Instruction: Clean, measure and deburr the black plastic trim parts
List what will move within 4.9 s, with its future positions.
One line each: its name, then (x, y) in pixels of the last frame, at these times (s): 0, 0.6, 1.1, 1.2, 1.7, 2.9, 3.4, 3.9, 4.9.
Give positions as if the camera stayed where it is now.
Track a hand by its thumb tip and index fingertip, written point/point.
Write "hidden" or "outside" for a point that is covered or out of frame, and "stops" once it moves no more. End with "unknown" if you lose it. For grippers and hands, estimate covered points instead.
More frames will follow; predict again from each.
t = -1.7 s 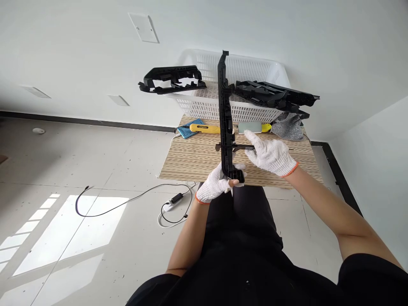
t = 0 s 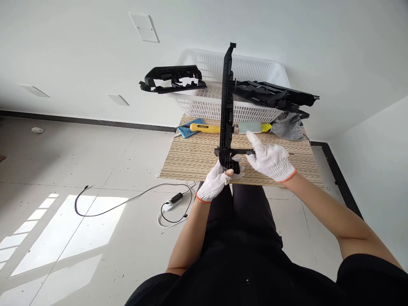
long black plastic trim part: (227, 112) (227, 108) (218, 104) (216, 105) (215, 108) (215, 104) (212, 99) (212, 101) (215, 100)
black caliper: (241, 151) (261, 144) (248, 150) stops
yellow and black utility knife: (265, 128) (265, 128) (265, 128) (265, 128) (265, 128) (273, 143) (268, 157) (261, 164) (252, 165)
gray-green sanding block: (250, 128) (250, 128) (250, 128) (250, 128) (247, 122) (249, 139) stops
left hand: (233, 169)/(235, 157) (234, 167)/(232, 153) (231, 163)/(222, 146) (231, 163)/(221, 146) (231, 165)/(223, 148) (236, 161)/(227, 146) (233, 160)/(226, 147) (226, 152)/(224, 141) (221, 148)/(221, 142)
right hand: (251, 152)/(248, 133) (267, 151)/(272, 145) (251, 154)/(250, 146) (251, 148)/(250, 140) (254, 129)/(253, 122) (272, 159)/(270, 150) (267, 172)/(266, 162) (259, 175)/(258, 167) (255, 173)/(254, 166)

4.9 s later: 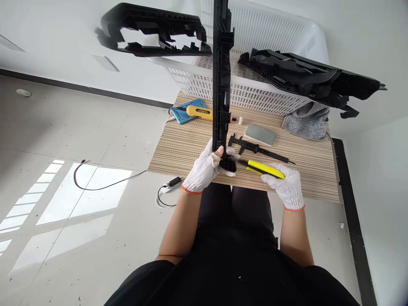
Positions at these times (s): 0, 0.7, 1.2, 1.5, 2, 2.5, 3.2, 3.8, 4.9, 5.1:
long black plastic trim part: (222, 75) (225, 76) (225, 76) (226, 77) (227, 78) (223, 81) (205, 93) (229, 98) hidden hidden
yellow and black utility knife: (260, 167) (261, 173) (259, 170) (259, 171) (259, 169) (266, 177) (265, 171) (257, 164) (251, 167) (252, 165)
left hand: (224, 146)/(225, 134) (227, 148)/(229, 139) (228, 149)/(229, 142) (228, 149)/(231, 143) (228, 148)/(233, 140) (229, 150)/(237, 150) (226, 157)/(231, 155) (205, 141)/(232, 159) unknown
right hand: (261, 177)/(261, 167) (260, 179)/(260, 169) (259, 179)/(259, 169) (257, 177)/(259, 167) (259, 176)/(260, 166) (266, 184)/(265, 173) (266, 178)/(265, 168) (253, 175)/(256, 164) (249, 175)/(251, 163) (250, 173)/(252, 162)

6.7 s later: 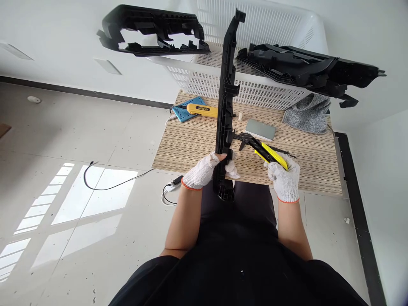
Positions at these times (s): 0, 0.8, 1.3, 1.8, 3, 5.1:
yellow and black utility knife: (267, 153) (259, 159) (257, 160) (254, 163) stops
left hand: (229, 153)/(233, 160) (217, 142)/(232, 157) (205, 134)/(234, 155) unknown
right hand: (267, 164)/(266, 154) (259, 168)/(257, 157) (254, 168)/(256, 157) (255, 167)/(256, 156) (256, 168)/(256, 157) (253, 170)/(254, 158)

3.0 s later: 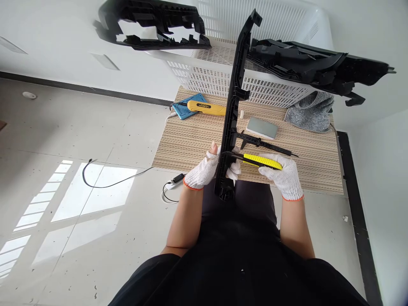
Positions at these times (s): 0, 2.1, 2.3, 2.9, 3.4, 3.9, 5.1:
long black plastic trim part: (232, 109) hidden (228, 122) (228, 123) (228, 123) hidden (225, 131)

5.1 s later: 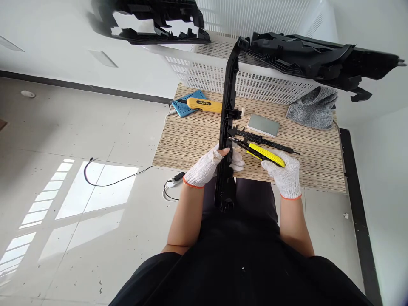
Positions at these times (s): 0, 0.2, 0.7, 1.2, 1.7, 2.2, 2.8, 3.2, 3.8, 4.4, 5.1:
long black plastic trim part: (226, 129) (225, 143) (224, 142) (227, 154) (227, 139) (223, 140) stops
yellow and black utility knife: (260, 152) (260, 153) (261, 154) (264, 153) (271, 152) (257, 157) (253, 163) (256, 163) stops
left hand: (231, 147)/(237, 156) (231, 153)/(236, 156) (232, 147)/(237, 155) (235, 185)/(241, 161) (226, 145)/(241, 142) (219, 128)/(232, 131) (219, 126)/(235, 135) (218, 126)/(234, 133) (220, 133)/(232, 132) (219, 134)/(231, 131) (224, 137)/(229, 135)
right hand: (260, 161)/(261, 151) (260, 162)/(261, 153) (261, 162)/(262, 153) (263, 162)/(261, 154) (272, 162)/(268, 152) (255, 166)/(256, 155) (254, 168)/(256, 156) stops

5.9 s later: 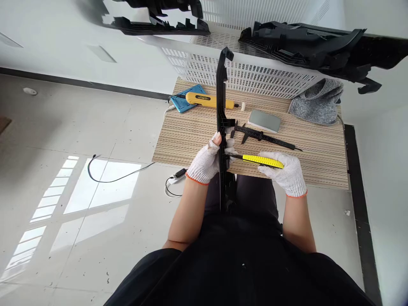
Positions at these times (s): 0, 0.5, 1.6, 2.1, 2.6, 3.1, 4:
long black plastic trim part: (222, 136) (222, 136) (223, 137) (223, 137) (224, 137) (228, 131) (234, 130)
yellow and black utility knife: (257, 160) (249, 165) (247, 162) (247, 161) (247, 161) (250, 157) (252, 158)
left hand: (223, 131)/(230, 130) (222, 126)/(230, 129) (219, 125)/(229, 126) (220, 125)/(231, 128) (219, 124)/(234, 127) (233, 172)/(227, 140) (239, 164)/(236, 165)
right hand: (256, 165)/(256, 155) (254, 168)/(246, 153) (239, 169)/(245, 153) (238, 167)/(245, 153) (239, 167)/(245, 152) (240, 164)/(247, 147) (242, 164)/(248, 148)

